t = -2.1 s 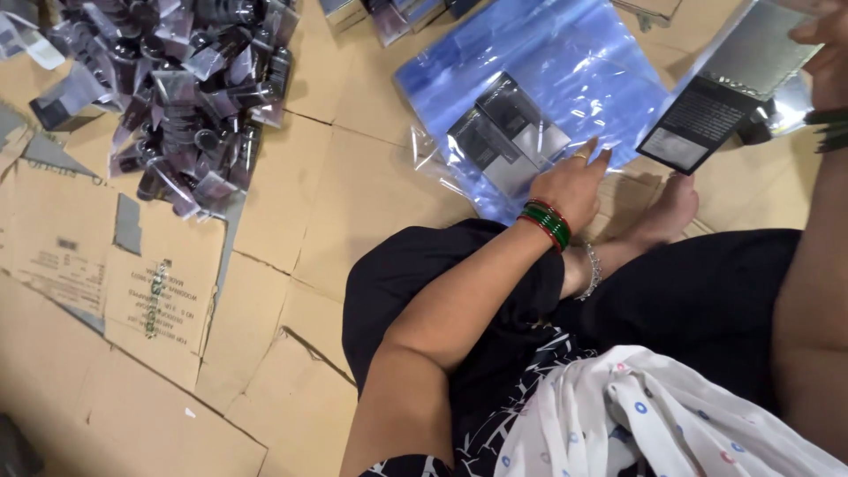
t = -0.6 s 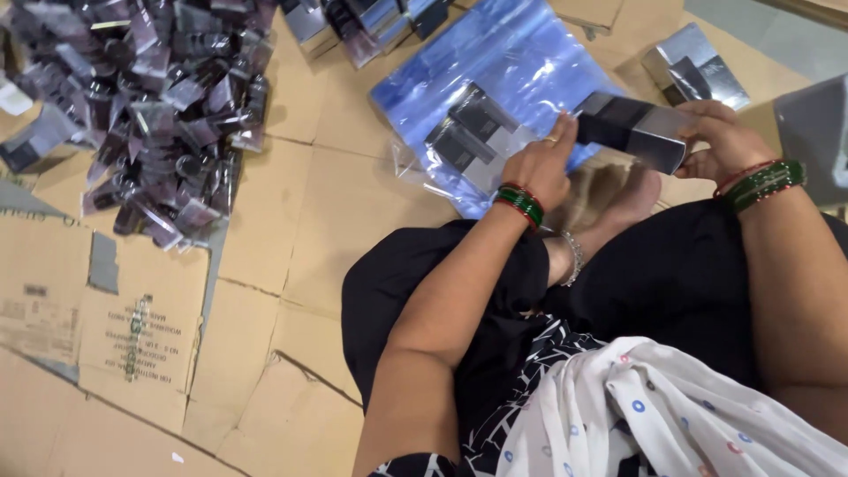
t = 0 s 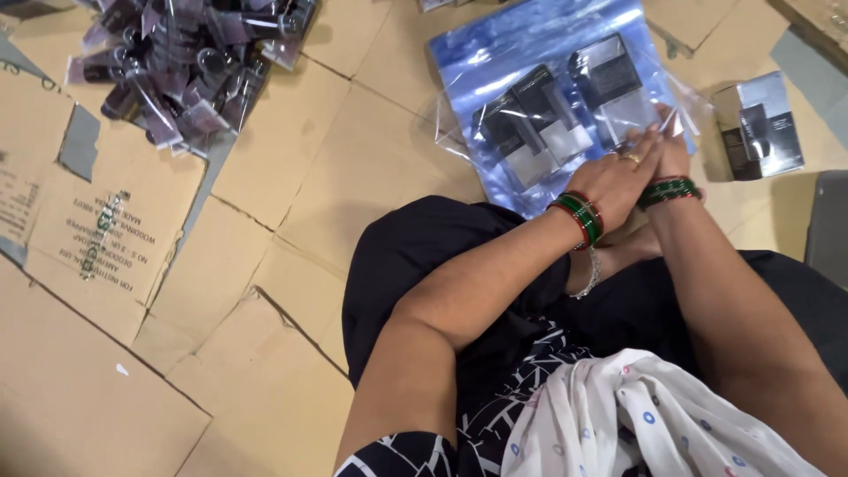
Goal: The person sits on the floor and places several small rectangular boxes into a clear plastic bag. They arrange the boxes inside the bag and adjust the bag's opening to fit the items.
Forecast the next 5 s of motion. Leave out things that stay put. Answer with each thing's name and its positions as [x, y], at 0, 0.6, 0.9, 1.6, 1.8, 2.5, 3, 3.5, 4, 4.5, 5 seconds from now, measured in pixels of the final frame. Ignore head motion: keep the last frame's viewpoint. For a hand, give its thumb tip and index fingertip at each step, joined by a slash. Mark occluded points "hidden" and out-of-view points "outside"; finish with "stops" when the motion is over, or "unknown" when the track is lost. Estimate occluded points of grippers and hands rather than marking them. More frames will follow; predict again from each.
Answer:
black and silver box: [758, 127] [758, 127] [758, 127] [758, 127] [791, 109] [758, 120] [759, 190] [705, 242] [692, 233] [699, 209] [653, 221]
left hand: [629, 184]/[656, 135] [632, 190]/[660, 145] [635, 194]/[662, 144] [623, 192]/[664, 140] [623, 195]/[666, 142] [622, 195]/[658, 151] [622, 186]/[650, 146] [616, 194]/[645, 161] [616, 193]/[642, 158] [632, 173]/[648, 139] [653, 161]/[663, 126]
right hand: [667, 112]/[657, 105] [632, 110]/[624, 99] [615, 129]/[629, 100] [777, 164]/[829, 125] [759, 173]/[827, 105] [743, 173]/[810, 79] [779, 230]/[792, 160] [740, 231]/[695, 196] [711, 224]/[680, 213] [640, 244]/[686, 191] [647, 233]/[689, 175]

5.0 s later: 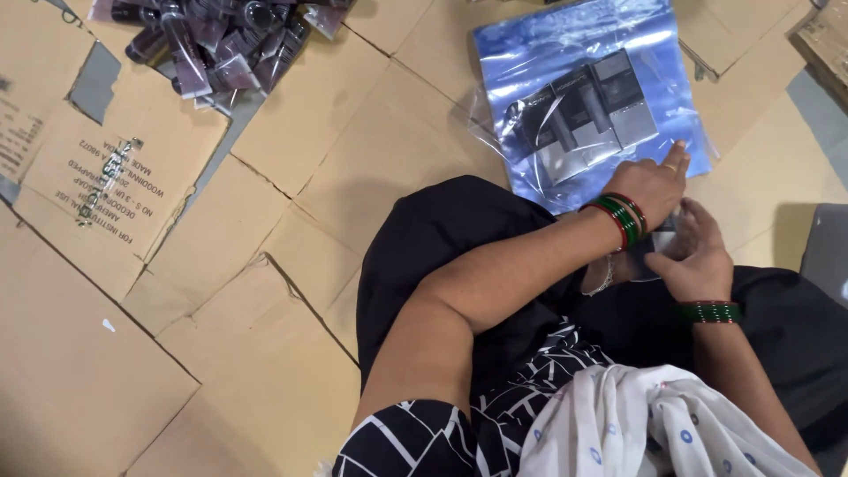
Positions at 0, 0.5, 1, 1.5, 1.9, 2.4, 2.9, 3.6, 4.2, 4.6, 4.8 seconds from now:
clear plastic bag: [590, 122] [582, 120] [580, 128] [582, 124] [573, 118] [571, 121] [586, 133] [603, 130] [602, 138] [582, 134] [573, 131]
black and silver box: [659, 242] [605, 121] [562, 138] stops
black and silver box: hidden hidden hidden hidden hidden outside [769, 21] [703, 183] [611, 128] stops
left hand: [665, 187]/[678, 156] [683, 196]/[677, 150] [687, 214]/[680, 199] [678, 210]/[686, 168] [672, 205]/[672, 173] [646, 202]/[668, 161] [660, 212]/[673, 178] [672, 205]/[705, 165] [683, 213]/[711, 176] [677, 213]/[679, 202] [680, 217]/[671, 212]
right hand: [649, 254]/[696, 205] [594, 173]/[623, 127] [564, 181]/[580, 130] [675, 180]/[674, 171] [694, 46]/[724, 1] outside [769, 101]/[834, 64] [700, 226]/[750, 207] [725, 197]/[743, 182] outside outside

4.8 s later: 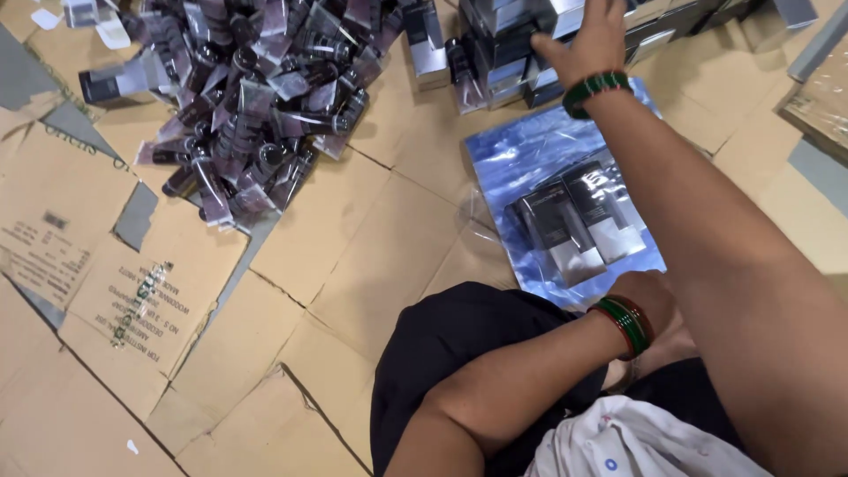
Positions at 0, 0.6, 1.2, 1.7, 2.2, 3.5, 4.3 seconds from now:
clear plastic bag: [572, 225] [567, 224] [613, 231] [637, 223] [632, 233] [616, 233] [614, 223]
black and silver box: [570, 16] [695, 121] [786, 232] [786, 252] [731, 313] [685, 241] [684, 244]
left hand: [691, 306]/[683, 299] [670, 286]/[685, 263] [664, 306]/[703, 267] [675, 302]/[707, 263] [662, 282]/[686, 249] [683, 295]/[719, 259] [668, 268]/[693, 230]
right hand: [546, 42]/outside [733, 127]/[764, 90] outside [836, 259]/[822, 248] [794, 298]/[782, 299] [721, 268]/[707, 270] [714, 268]/[699, 273]

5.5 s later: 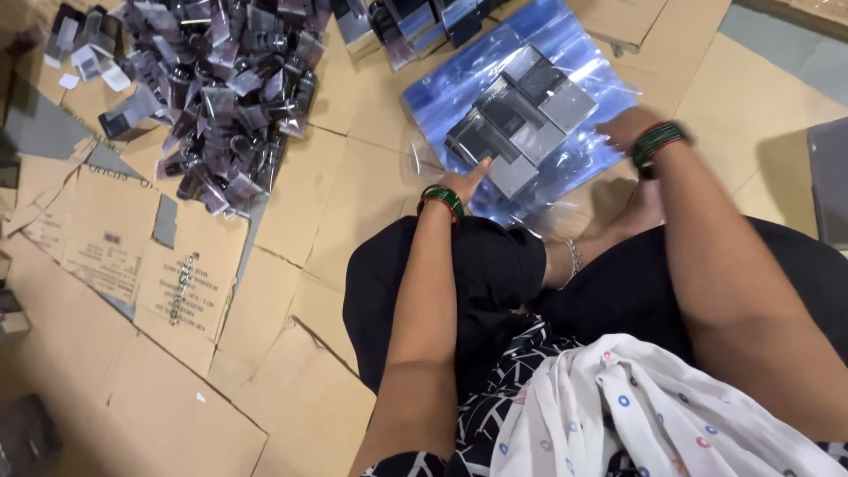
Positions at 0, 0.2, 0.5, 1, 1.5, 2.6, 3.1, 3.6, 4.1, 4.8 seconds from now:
clear plastic bag: [530, 133] [523, 130] [525, 126] [551, 152] [554, 99] [557, 113] [566, 105] [568, 100] [557, 108] [552, 111]
black and silver box: hidden hidden hidden hidden hidden [498, 97] [509, 90] [512, 79] [504, 98] [481, 111]
black and silver box: hidden hidden hidden hidden hidden [548, 90] [561, 85] [565, 82] [563, 93] [533, 94]
black and silver box: hidden hidden hidden hidden hidden [604, 80] [616, 74] [623, 78] [619, 87] [584, 79]
black and silver box: [492, 154] [490, 155] [490, 152] [503, 147] [503, 128] [503, 137] [512, 126] [505, 121] [503, 141] [498, 144]
black and silver box: [522, 122] [522, 122] [520, 122] [545, 140] [553, 125] [556, 131] [563, 123] [556, 121] [551, 134] [545, 131]
black and silver box: [550, 89] [550, 89] [549, 88] [592, 134] [606, 117] [609, 124] [616, 116] [608, 120] [605, 130] [595, 117]
left hand: [488, 159]/[459, 181] [480, 146]/[462, 178] [487, 149]/[471, 178] [500, 146]/[466, 163] [517, 144]/[476, 116] [419, 82]/[420, 76] [438, 90]/[433, 78] [425, 76]/[422, 66] [433, 79]/[430, 69] [400, 118]/[409, 107]
right hand: [607, 130]/[610, 133] [657, 68]/[664, 59] [603, 108]/[612, 106] [614, 126]/[634, 138] [596, 140]/[619, 91] [705, 15]/[705, 14] [714, 17]/[719, 13] [731, 11]/[736, 12] [758, 15]/[762, 10] [653, 144]/[652, 65]

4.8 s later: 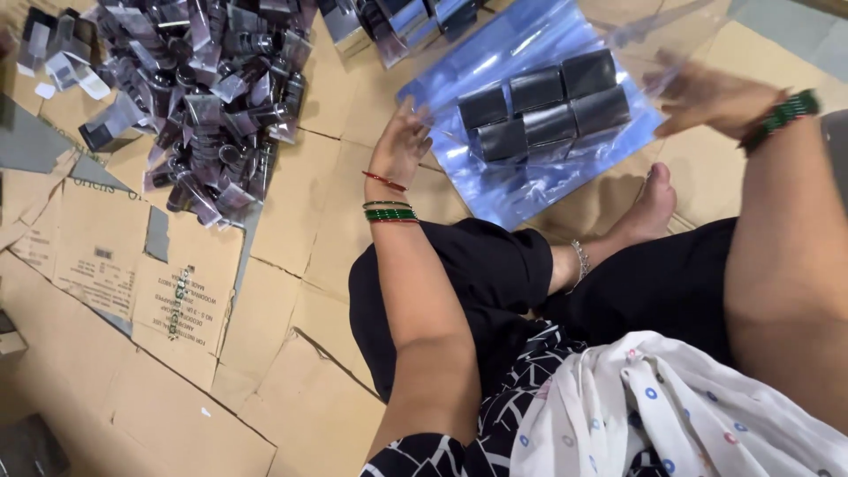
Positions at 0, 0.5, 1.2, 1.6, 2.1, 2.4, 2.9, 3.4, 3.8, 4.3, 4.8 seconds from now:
clear plastic bag: [556, 106] [562, 104] [582, 96] [578, 92] [583, 93] [582, 96] [578, 91] [582, 97] [578, 92] [578, 89] [571, 85]
black and silver box: [484, 109] [488, 102] [514, 97] [509, 93] [514, 94] [514, 100] [511, 93] [514, 93] [516, 92] [516, 86] [509, 78]
black and silver box: [537, 90] [534, 85] [561, 74] [553, 65] [560, 65] [563, 74] [557, 66] [564, 69] [564, 70] [562, 63] [556, 54]
black and silver box: [588, 73] [586, 66] [616, 50] [605, 46] [617, 48] [617, 55] [607, 46] [620, 51] [617, 50] [615, 40] [607, 32]
black and silver box: [502, 142] [497, 140] [523, 139] [517, 132] [522, 134] [522, 137] [518, 132] [522, 134] [523, 131] [522, 126] [516, 122]
black and silver box: [550, 127] [543, 127] [571, 118] [564, 113] [572, 115] [571, 118] [565, 110] [569, 118] [571, 114] [571, 107] [564, 102]
black and silver box: [600, 111] [594, 109] [623, 95] [616, 90] [627, 93] [625, 99] [619, 88] [626, 96] [626, 93] [626, 84] [620, 80]
left hand: [403, 119]/[411, 107] [507, 176]/[473, 108] [529, 177]/[493, 118] [531, 165]/[478, 95] [529, 181]/[505, 140] [526, 192]/[484, 122] [534, 162]/[495, 105] [532, 178]/[489, 111] [536, 177]/[472, 108] [538, 155]/[490, 95] [532, 156]/[493, 103]
right hand: [660, 136]/[657, 57] [583, 160]/[595, 99] [606, 144]/[616, 79] [593, 137]/[610, 66] [597, 161]/[606, 130] [615, 144]/[648, 71] [599, 135]/[607, 82] [596, 163]/[613, 116] [624, 139]/[651, 65] [607, 128]/[631, 48] [597, 132]/[619, 70]

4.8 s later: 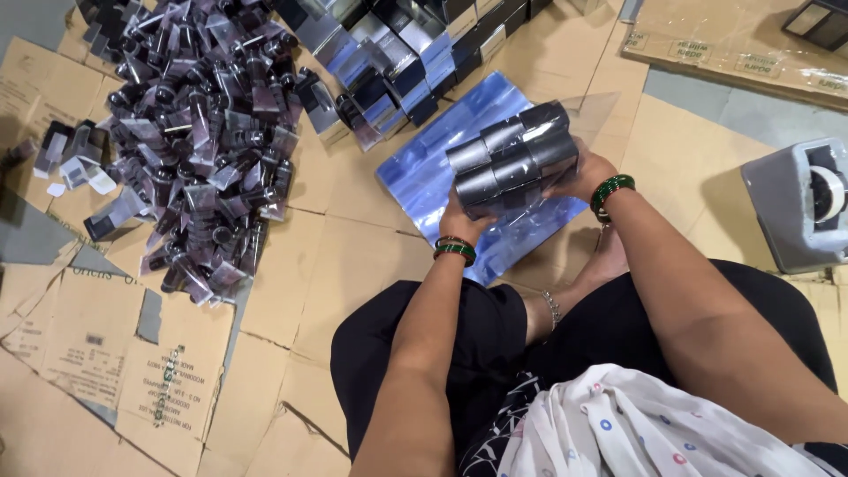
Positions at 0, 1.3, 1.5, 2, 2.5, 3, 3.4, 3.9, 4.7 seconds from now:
clear plastic bag: [521, 162] [518, 164] [523, 157] [521, 161] [527, 182] [532, 171] [535, 177] [533, 172] [525, 176]
black and silver box: [469, 158] [468, 152] [468, 144] [475, 178] [479, 199] [483, 203] [484, 207] [475, 202] [474, 202]
black and silver box: [505, 138] [506, 135] [508, 129] [515, 174] [524, 197] [526, 197] [527, 200] [520, 195] [517, 195]
black and silver box: [543, 121] [546, 121] [551, 115] [558, 168] [572, 190] [570, 192] [571, 195] [569, 183] [560, 187]
black and silver box: [478, 192] [478, 189] [479, 180] [471, 142] [476, 163] [477, 162] [480, 166] [472, 165] [472, 167]
black and silver box: [517, 175] [518, 175] [522, 166] [514, 137] [519, 161] [520, 158] [523, 161] [517, 157] [514, 158]
black and silver box: [556, 156] [560, 159] [565, 152] [558, 132] [568, 151] [566, 152] [567, 156] [571, 145] [557, 152]
left hand: [496, 220]/[458, 178] [507, 217]/[460, 195] [509, 219]/[462, 189] [457, 157]/[448, 178] [458, 166]/[447, 216] [481, 168]/[435, 150] [438, 159]/[433, 144] [402, 156]/[402, 145] [448, 199]/[447, 185]
right hand: [548, 198]/[558, 148] [544, 206]/[551, 186] [548, 205]/[554, 178] [583, 122]/[587, 139] [591, 159]/[598, 158] [610, 150]/[629, 121] [642, 127]/[643, 113] [674, 102]/[671, 98] [689, 105]/[682, 100]

